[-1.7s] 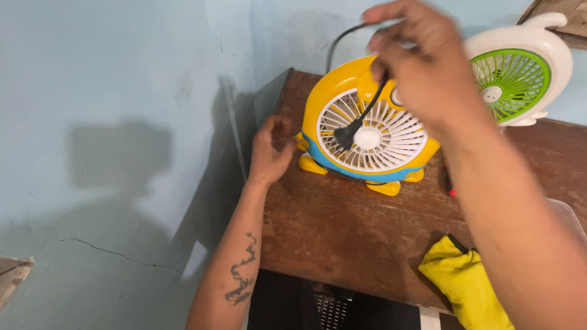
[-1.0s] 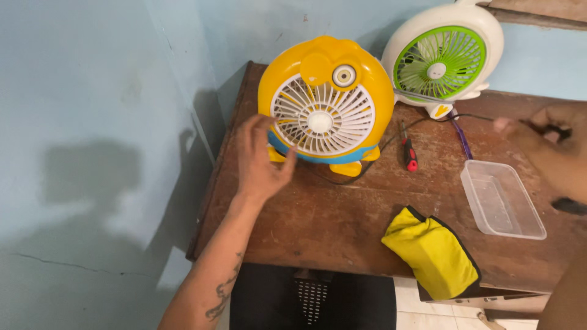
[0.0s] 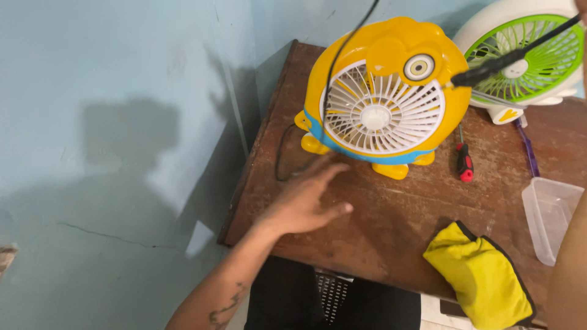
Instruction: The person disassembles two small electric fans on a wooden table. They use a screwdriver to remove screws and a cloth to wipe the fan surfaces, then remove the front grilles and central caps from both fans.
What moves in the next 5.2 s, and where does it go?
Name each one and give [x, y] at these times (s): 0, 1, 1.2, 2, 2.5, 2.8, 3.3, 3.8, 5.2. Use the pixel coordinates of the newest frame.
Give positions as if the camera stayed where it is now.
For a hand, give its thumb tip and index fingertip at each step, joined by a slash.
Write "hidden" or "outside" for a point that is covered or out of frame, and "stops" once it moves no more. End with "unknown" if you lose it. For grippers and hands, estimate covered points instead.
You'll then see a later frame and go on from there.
yellow desk fan: [385, 95] [387, 96] [385, 103] [388, 143] [389, 140] [386, 146] stops
black power cord with plug: [475, 75] [439, 154] [426, 179] stops
small white center cap: [375, 117] [376, 126] [374, 130] [382, 164] [395, 158] [389, 163] [398, 161] [392, 161] [396, 168]
round white front grille: [380, 112] [379, 120] [377, 125] [384, 158] [395, 156] [391, 161] stops
left hand: [351, 210]/[347, 162] [333, 125]/[322, 96] [329, 129]/[321, 102] [348, 148]/[315, 95] [349, 168]/[329, 118] [344, 170]/[328, 117] [348, 173]/[331, 122] [346, 171]/[331, 119] [341, 171]/[326, 121]
right hand: [527, 28]/[541, 22] [452, 124]/[454, 99] [438, 153]/[445, 132] [389, 179]/[418, 162] [387, 165]/[408, 152] [383, 170]/[396, 156] [389, 162]/[405, 160] [382, 170]/[402, 150] [386, 188]/[402, 180]

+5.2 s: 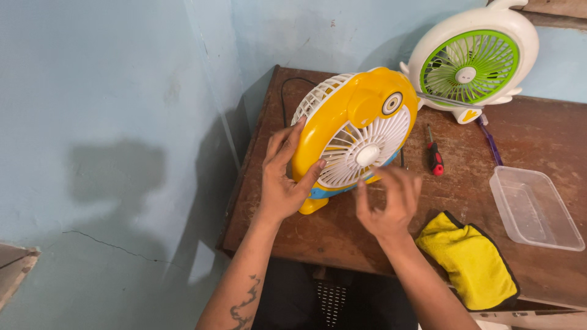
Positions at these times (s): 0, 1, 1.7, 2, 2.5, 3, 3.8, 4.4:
yellow desk fan: [354, 136] [347, 136] [329, 129] stops
small white center cap: [368, 156] [350, 159] [502, 177] [541, 194] [505, 184] [493, 184] stops
round white front grille: [365, 151] [350, 154] [323, 144] [323, 144] [323, 144] [323, 144] [324, 152] [322, 154]
red and black screwdriver: [434, 152] [434, 152] [434, 152] [434, 152] [434, 152] [434, 152] [452, 150] [364, 207]
left hand: [322, 163]/[303, 120] [303, 157]/[284, 112] [352, 172]/[346, 140] [493, 231]/[514, 210] [501, 222]/[509, 203] [458, 195]/[466, 177] [330, 167]/[299, 133] [317, 164]/[290, 135]
right hand: [363, 175]/[373, 165] [342, 175]/[343, 165] [492, 188]/[512, 174] [532, 202]/[545, 184] [516, 198]/[510, 179] [459, 180]/[460, 165] [450, 160]/[452, 154] [358, 184]/[368, 194]

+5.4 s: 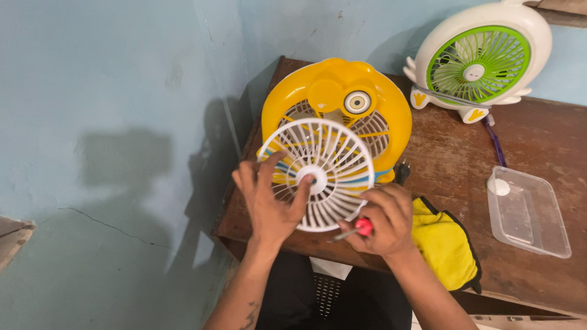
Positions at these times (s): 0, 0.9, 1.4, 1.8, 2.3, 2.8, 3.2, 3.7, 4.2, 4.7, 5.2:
yellow desk fan: [337, 126] [391, 131] [394, 132] [395, 131] [393, 132] [391, 130] [394, 128] [393, 132] [391, 135] [394, 137] [399, 139]
round white front grille: [315, 176] [274, 170] [281, 165] stops
red and black screwdriver: [361, 227] [473, 148] [446, 177] [433, 198] [425, 197] [424, 195] [424, 192] [427, 194] [425, 197] [431, 204] [435, 208]
left hand: [307, 178]/[282, 155] [276, 171]/[257, 150] [375, 183]/[377, 151] [399, 164]/[394, 129] [398, 163]/[393, 135] [398, 162]/[392, 134] [397, 162]/[396, 136] [399, 163]/[396, 137] [403, 167]/[396, 141] [403, 171]/[398, 146] [404, 176]/[400, 152]
right hand: [343, 211]/[366, 210] [432, 146]/[454, 151] [440, 196]/[462, 171] [435, 209]/[446, 197] [428, 207]/[439, 194] [426, 206]/[439, 193] [429, 198]/[435, 206] [424, 202]/[441, 195] [426, 209]/[437, 194] [434, 215]/[443, 200] [443, 217]/[444, 214]

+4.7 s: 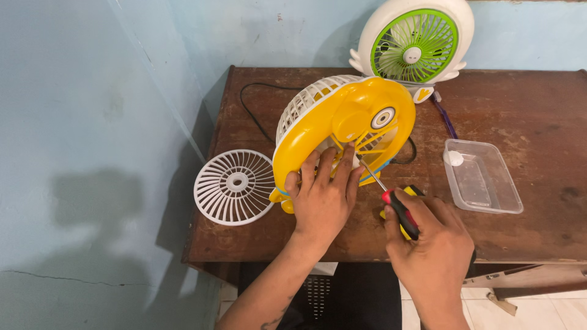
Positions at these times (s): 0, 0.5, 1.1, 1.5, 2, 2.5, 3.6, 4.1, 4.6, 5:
red and black screwdriver: [389, 196] [395, 198] [395, 199] [396, 199] [396, 202] [392, 204] [400, 178] [401, 169] stops
left hand: [358, 169]/[348, 146] [361, 174]/[351, 152] [360, 173]/[351, 151] [360, 175]/[351, 152] [360, 176]/[351, 153] [360, 176]/[351, 154] [363, 178]/[354, 158] stops
right hand: [392, 208]/[398, 192] [403, 207]/[403, 203] [404, 206]/[402, 201] [394, 214]/[406, 194] [398, 215]/[405, 192] [393, 215]/[405, 206] [374, 173]/[368, 176] [368, 167]/[366, 168] stops

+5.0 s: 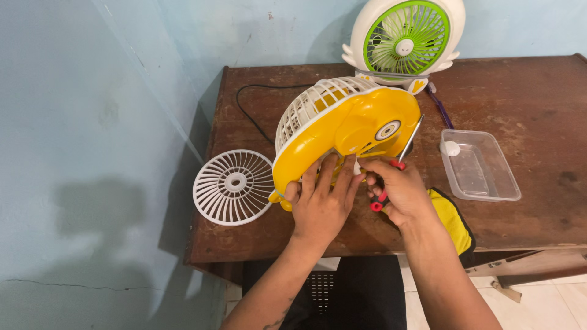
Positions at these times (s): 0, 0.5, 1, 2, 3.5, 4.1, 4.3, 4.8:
yellow desk fan: [345, 139] [345, 139] [345, 138] [329, 128] [336, 132] stops
red and black screwdriver: [397, 164] [396, 165] [396, 164] [503, 177] [367, 191] [366, 193] [365, 191] [360, 192]
left hand: [359, 174]/[349, 155] [359, 174]/[349, 154] [359, 175]/[349, 151] [440, 213]/[447, 184] [327, 168]/[324, 145] stops
right hand: [365, 163]/[367, 165] [364, 162]/[374, 164] [364, 160]/[368, 163] [483, 182]/[487, 180] [372, 208]/[381, 192] [368, 208]/[378, 191] [367, 206]/[378, 192] [359, 207]/[365, 195]

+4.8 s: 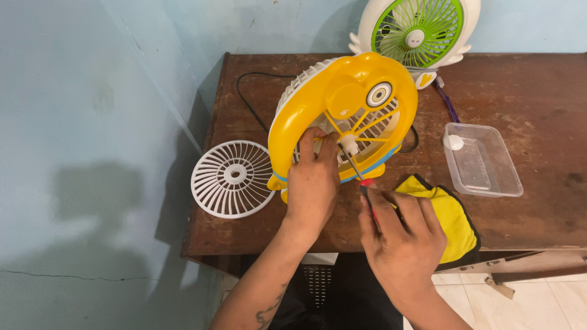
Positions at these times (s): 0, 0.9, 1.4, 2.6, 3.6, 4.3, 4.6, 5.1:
red and black screwdriver: [366, 184] [375, 188] [375, 188] [379, 192] [371, 155] [351, 171] [362, 179] [365, 188]
left hand: [332, 156]/[332, 136] [338, 168]/[335, 138] [339, 175]/[337, 140] [340, 170]/[339, 142] [335, 168]/[336, 139] [332, 169]/[335, 139] [336, 166]/[330, 133] [337, 166]/[330, 159]
right hand: [365, 200]/[372, 188] [373, 206]/[391, 188] [372, 213]/[390, 188] [379, 209]/[395, 192] [353, 148]/[362, 169] [347, 164]/[355, 149] [350, 170]/[352, 145] [369, 202]/[358, 190]

